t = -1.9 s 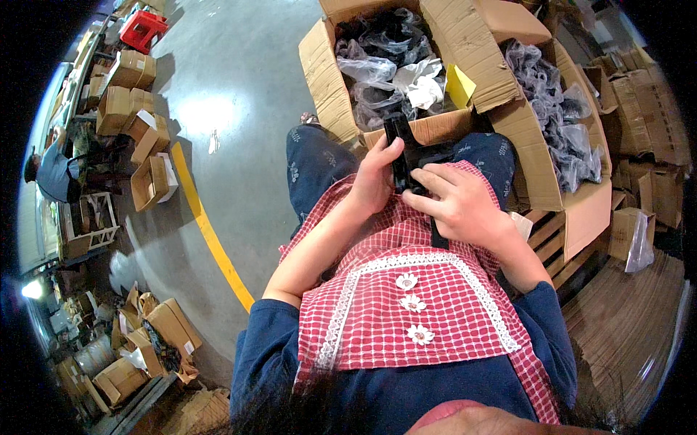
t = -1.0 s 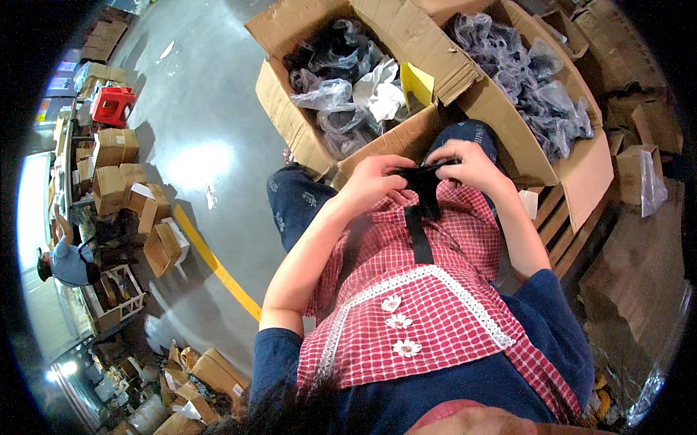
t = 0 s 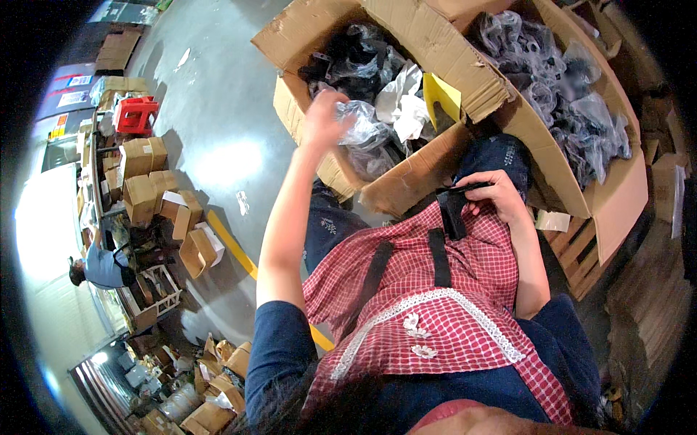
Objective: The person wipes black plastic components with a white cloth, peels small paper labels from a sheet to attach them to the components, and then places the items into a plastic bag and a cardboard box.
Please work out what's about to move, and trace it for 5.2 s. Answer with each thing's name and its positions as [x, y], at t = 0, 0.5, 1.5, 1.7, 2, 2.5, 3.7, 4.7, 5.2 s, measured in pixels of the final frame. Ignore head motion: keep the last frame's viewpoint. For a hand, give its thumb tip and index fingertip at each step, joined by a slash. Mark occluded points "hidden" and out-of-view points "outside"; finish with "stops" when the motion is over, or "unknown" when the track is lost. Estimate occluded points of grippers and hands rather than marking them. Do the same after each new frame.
black plastic component: [453, 207] [449, 202] [447, 189] [446, 161] [438, 133] [441, 143] [455, 172] [418, 214] [450, 280]
clear plastic bag: [357, 122] [357, 135] [352, 163] [372, 168] [399, 183] [427, 206] [439, 204] [411, 211] [453, 284]
left hand: [338, 107]/[339, 100] [343, 135]/[339, 133] [372, 170]/[365, 170] [376, 170]/[372, 174] [397, 194]/[393, 184] [414, 182]/[423, 191] [416, 212]/[419, 202] [371, 216]/[379, 208] [421, 249]/[432, 247]
right hand: [470, 196]/[460, 187] [469, 193]/[460, 184] [467, 182]/[462, 176] [471, 169]/[465, 159] [473, 150]/[466, 134] [472, 167]/[475, 144] [472, 179]/[461, 162] [463, 216]/[438, 199] [445, 258]/[436, 245]

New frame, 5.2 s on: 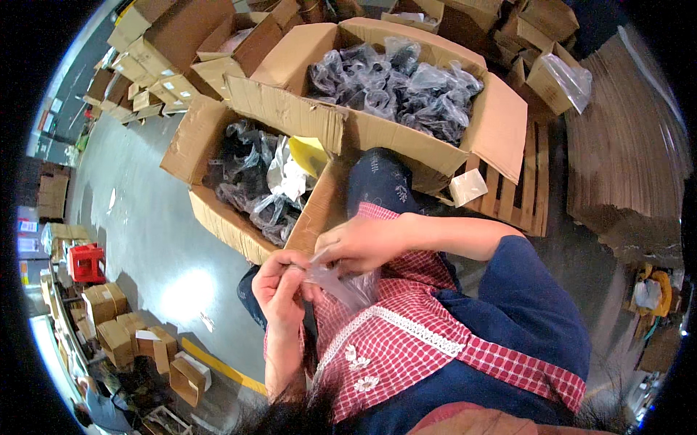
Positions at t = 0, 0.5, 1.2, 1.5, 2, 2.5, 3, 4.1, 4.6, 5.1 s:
black plastic component: [351, 285] [434, 105] [441, 105] [437, 102] [437, 102] [437, 102] [437, 102] hidden hidden hidden
clear plastic bag: [345, 283] [441, 91] [445, 100] [442, 95] [441, 98] [441, 98] [441, 98] hidden hidden hidden
stack of black plastic components: hidden hidden hidden hidden hidden hidden hidden hidden [256, 184] [243, 178]
left hand: [300, 267]/[307, 261] [281, 273]/[288, 269] [304, 287]/[307, 283] [306, 283]/[307, 279] [300, 279]/[304, 274] [296, 280]/[300, 276] [295, 279]/[300, 275] [288, 272]/[288, 267] [279, 272]/[279, 266] [258, 268]/[253, 258]
right hand: [343, 273]/[328, 265] [448, 92]/[451, 89] [467, 96]/[463, 90] [455, 137]/[442, 129] [449, 138]/[451, 137] [457, 146]/[455, 138] [456, 148]/[441, 143] [293, 196]/[284, 190] [271, 197]/[259, 180] [257, 181]/[253, 168]

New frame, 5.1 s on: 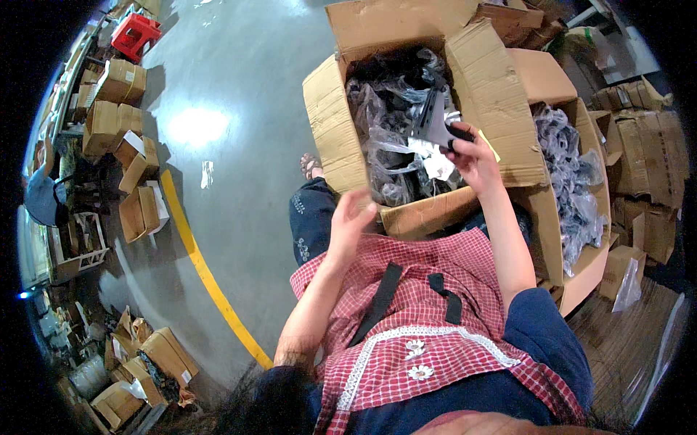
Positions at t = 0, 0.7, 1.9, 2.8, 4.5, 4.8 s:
stack of black plastic components: [438, 122] [445, 229] [444, 281] [447, 283] [368, 213] [364, 219]
label sheet with yellow backing: [489, 147] [489, 147] [489, 147] [489, 147] [462, 210] [442, 247]
left hand: [375, 207]/[371, 190] [447, 231]/[454, 214] [443, 272]/[449, 276] [439, 307]/[435, 286] [376, 244]/[375, 218] [362, 254]/[369, 226]
right hand: [456, 144]/[453, 125] [492, 262]/[498, 212] [469, 301]/[439, 246] [458, 295]/[438, 235] [476, 245]/[473, 224] [448, 285]/[453, 274]

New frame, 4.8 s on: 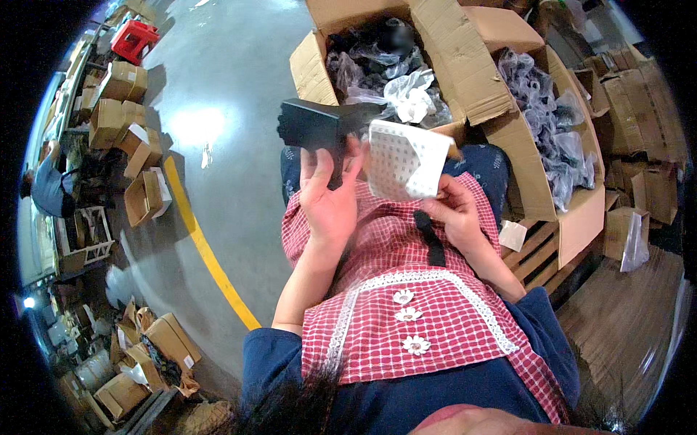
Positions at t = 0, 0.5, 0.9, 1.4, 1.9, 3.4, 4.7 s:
stack of black plastic components: [321, 125] [331, 131] [340, 135] [406, 117] [349, 123] [347, 123] [394, 137]
label sheet with yellow backing: [407, 161] [395, 223] [386, 221] [377, 240] [398, 197] [396, 221] [395, 246]
left hand: [319, 153]/[326, 131] [330, 154]/[342, 145] [345, 146]/[353, 142] [402, 135]/[404, 121] [367, 143]/[360, 145] [376, 154]/[356, 143] [409, 177]/[395, 154]
right hand: [421, 206]/[425, 194] [396, 248]/[392, 202] [444, 182]/[434, 167] [396, 209]/[376, 196] [410, 172]/[407, 152] [401, 193]/[404, 178] [426, 159]/[416, 146]

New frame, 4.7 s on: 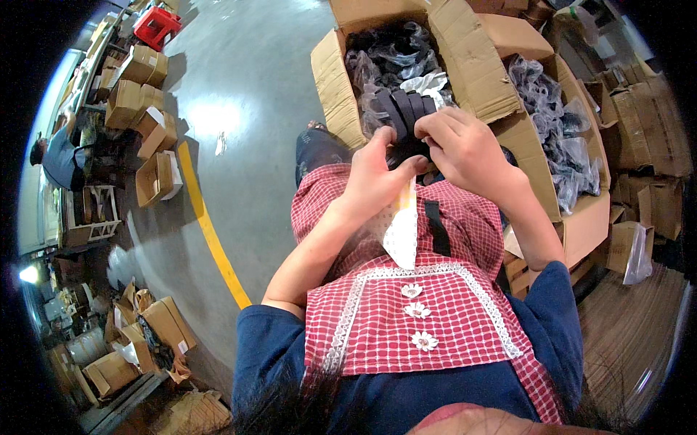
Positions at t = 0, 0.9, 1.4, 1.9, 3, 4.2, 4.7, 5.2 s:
stack of black plastic components: [405, 122] [388, 104] [397, 113] [410, 125] [389, 110] [416, 124] [424, 145] [421, 159]
label sheet with yellow backing: [401, 226] [402, 216] [404, 222] [404, 228] [399, 207] [396, 226] [397, 231] [396, 233]
left hand: [418, 161]/[405, 141] [401, 139]/[390, 126] [409, 147]/[393, 138] [418, 155]/[406, 146] [391, 136]/[375, 128] [411, 151]/[401, 139] [427, 163]/[415, 147] [426, 171]/[418, 143]
right hand: [435, 143]/[426, 129] [429, 128]/[426, 106] [423, 134]/[431, 126] [427, 128]/[437, 110] [404, 177]/[409, 165] [434, 131]/[439, 125] [434, 145]/[425, 123] [428, 147]/[426, 128]

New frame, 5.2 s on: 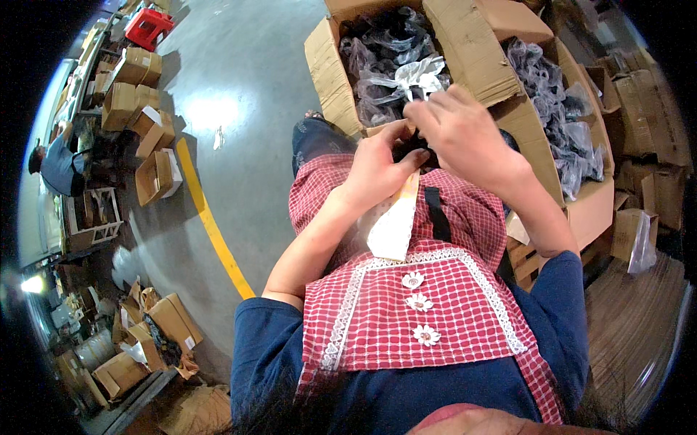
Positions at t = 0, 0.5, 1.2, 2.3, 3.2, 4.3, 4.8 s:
stack of black plastic components: [418, 144] [433, 136] [424, 128] [426, 137] [429, 152] [431, 159] [437, 160]
label sheet with yellow backing: [394, 221] [390, 225] [386, 222] [384, 220] [379, 221] [371, 211] [366, 205]
left hand: [424, 155]/[415, 127] [427, 158]/[416, 150] [420, 152]/[412, 143] [424, 158]/[416, 149] [426, 163]/[421, 155] [426, 163]/[427, 156] [431, 159]/[438, 153]
right hand: [424, 130]/[421, 111] [439, 110]/[457, 81] [439, 143]/[441, 112] [442, 152]/[445, 133] [443, 155]/[444, 137] [444, 164]/[443, 156] [442, 148]/[438, 138]

